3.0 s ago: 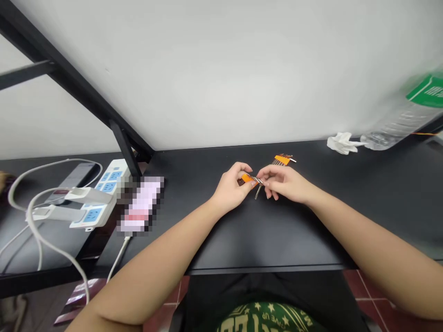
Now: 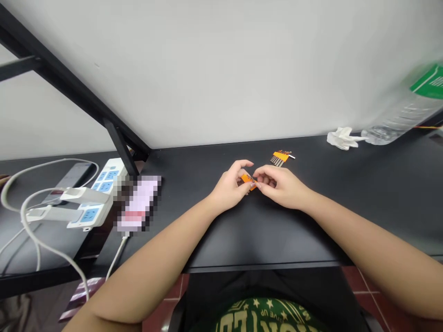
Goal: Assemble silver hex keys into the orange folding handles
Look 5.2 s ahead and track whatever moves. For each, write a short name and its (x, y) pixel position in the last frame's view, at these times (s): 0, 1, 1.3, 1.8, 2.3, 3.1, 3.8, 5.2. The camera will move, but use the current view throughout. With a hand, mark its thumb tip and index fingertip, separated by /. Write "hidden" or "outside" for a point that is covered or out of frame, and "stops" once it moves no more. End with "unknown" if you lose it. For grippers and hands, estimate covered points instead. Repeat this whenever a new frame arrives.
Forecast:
orange hex key holder: (247, 180) (241, 173) (240, 170) (253, 178) (253, 178) (251, 179) stops
left hand: (254, 185)/(253, 167) (251, 176)/(244, 170) (245, 170)/(243, 159) (256, 181)/(249, 167) (253, 183)/(251, 170) (253, 181)/(255, 174) (249, 178)/(250, 173) (248, 179)/(248, 168)
right hand: (260, 185)/(256, 183) (275, 176)/(270, 177) (267, 188)/(264, 184) (261, 179)/(259, 176) (265, 179)/(258, 175) (266, 177)/(258, 169) (268, 185)/(264, 179) (276, 179)/(271, 181)

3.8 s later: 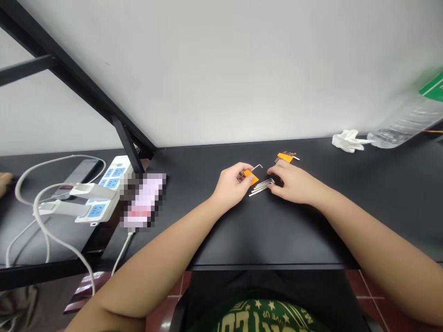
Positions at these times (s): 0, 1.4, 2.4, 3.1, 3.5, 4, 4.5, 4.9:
orange hex key holder: (251, 176) (253, 176) (261, 183) (252, 177) (253, 176) (250, 172) (246, 169) (254, 176)
large silver hex key: hidden hidden hidden hidden hidden (267, 186) (262, 172) (262, 180)
left hand: (253, 178)/(254, 173) (253, 179)/(253, 168) (261, 186)/(262, 172) (253, 181)/(254, 170) (254, 180)/(254, 168) (254, 173)/(250, 168) (252, 167)/(247, 163) (260, 172)/(254, 169)
right hand: (272, 185)/(268, 179) (280, 180)/(275, 181) (267, 184)/(262, 181) (273, 185)/(272, 184) (275, 182)/(274, 180) (280, 185)/(279, 187) (277, 172)/(271, 176) (272, 182)/(260, 185)

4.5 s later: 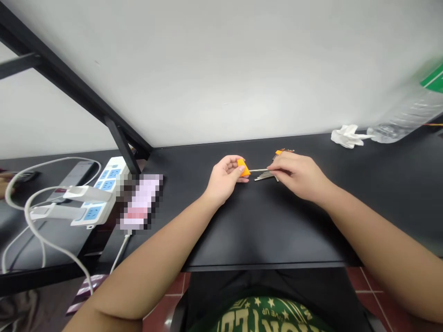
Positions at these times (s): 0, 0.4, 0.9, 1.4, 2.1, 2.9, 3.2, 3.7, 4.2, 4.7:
orange hex key holder: (243, 168) (251, 174) (248, 172) (248, 170) (246, 168) (255, 177) (253, 175) (251, 174) (249, 172) (254, 177)
silver hex key: hidden hidden hidden (267, 183) (264, 167) (262, 180) hidden hidden hidden hidden
silver hex key: hidden hidden hidden hidden hidden hidden hidden (269, 181) (262, 171) (260, 179)
left hand: (249, 165)/(244, 162) (257, 171)/(251, 167) (254, 168)/(244, 168) (258, 176)/(244, 168) (256, 173)/(250, 167) (265, 184)/(257, 179) (263, 182)/(256, 176) (261, 180)/(254, 175) (259, 178)/(253, 173) (264, 184)/(257, 181)
right hand: (275, 170)/(268, 174) (269, 181)/(257, 183) (274, 179)/(271, 181) (279, 182)/(279, 185) (279, 166)/(272, 171) (273, 186)/(265, 189) (275, 177)/(270, 177) (282, 180)/(282, 183) (277, 169)/(269, 174) (270, 184)/(261, 186)

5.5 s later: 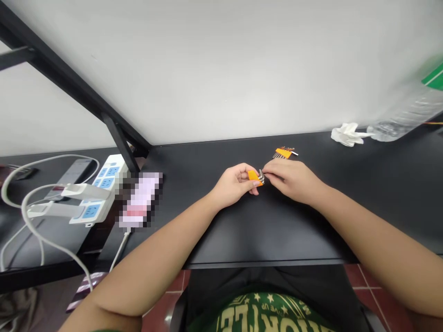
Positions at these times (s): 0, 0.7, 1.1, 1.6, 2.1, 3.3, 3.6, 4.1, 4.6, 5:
silver hex key: hidden hidden (272, 178) (261, 172) (261, 178) hidden hidden hidden hidden hidden
thin silver hex key: hidden hidden hidden hidden hidden (267, 168) (267, 170) (268, 177) (264, 174) (264, 174)
right hand: (268, 176)/(262, 178) (277, 175)/(274, 176) (281, 179)/(282, 183) (274, 174)/(264, 175) (269, 184)/(262, 186) (278, 169)/(273, 170) (278, 170)/(276, 174) (279, 180)/(280, 182) (274, 172)/(272, 177) (274, 172)/(269, 176)

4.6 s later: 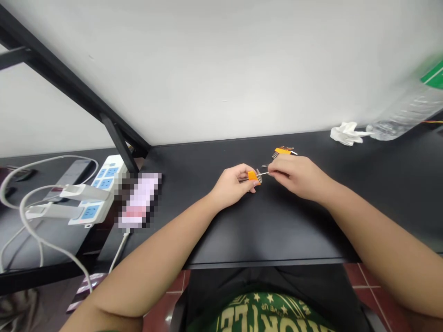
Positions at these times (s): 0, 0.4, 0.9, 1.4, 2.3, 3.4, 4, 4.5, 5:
orange hex key holder: (253, 176) (253, 176) (252, 177) (251, 177) (252, 176) (253, 176) (253, 178) (254, 180) (256, 185)
thin silver hex key: hidden hidden hidden hidden (267, 166) (261, 171) (261, 172) (262, 174) (258, 179)
right hand: (273, 172)/(271, 177) (273, 171)/(268, 175) (275, 172)/(265, 176) (267, 178)/(256, 182) (277, 168)/(273, 170) (273, 170)/(266, 174) (276, 171)/(266, 175) (277, 172)/(266, 176) (267, 184)/(258, 190)

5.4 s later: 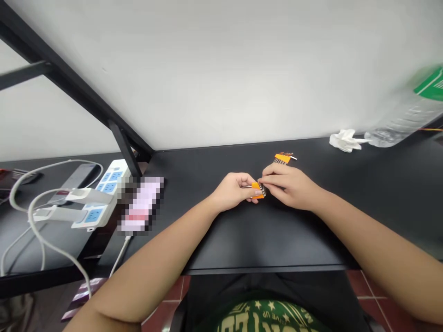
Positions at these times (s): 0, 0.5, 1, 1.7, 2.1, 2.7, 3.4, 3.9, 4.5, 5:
orange hex key holder: (257, 189) (256, 188) (255, 185) (255, 184) (255, 185) (256, 188) (230, 170) stops
hex key set in orange holder: (283, 158) (283, 158) (283, 158) (283, 158) (283, 158) (283, 158) (272, 175) (256, 187) stops
smallest silver hex key: hidden hidden (270, 177) (263, 176) (262, 179) (260, 182) hidden hidden hidden hidden
left hand: (266, 192)/(258, 192) (266, 190)/(257, 190) (263, 186)/(256, 186) (263, 186)/(257, 186) (263, 187)/(257, 186) (264, 189)/(256, 189) (232, 165)/(227, 163) (259, 192)/(255, 183) stops
right hand: (268, 186)/(258, 187) (270, 184)/(258, 182) (281, 177)/(282, 182) (274, 176)/(269, 182) (275, 177)/(266, 182) (271, 184)/(264, 185) (277, 168)/(275, 166) (261, 184)/(259, 185) (267, 184)/(264, 180) (265, 189)/(264, 186)

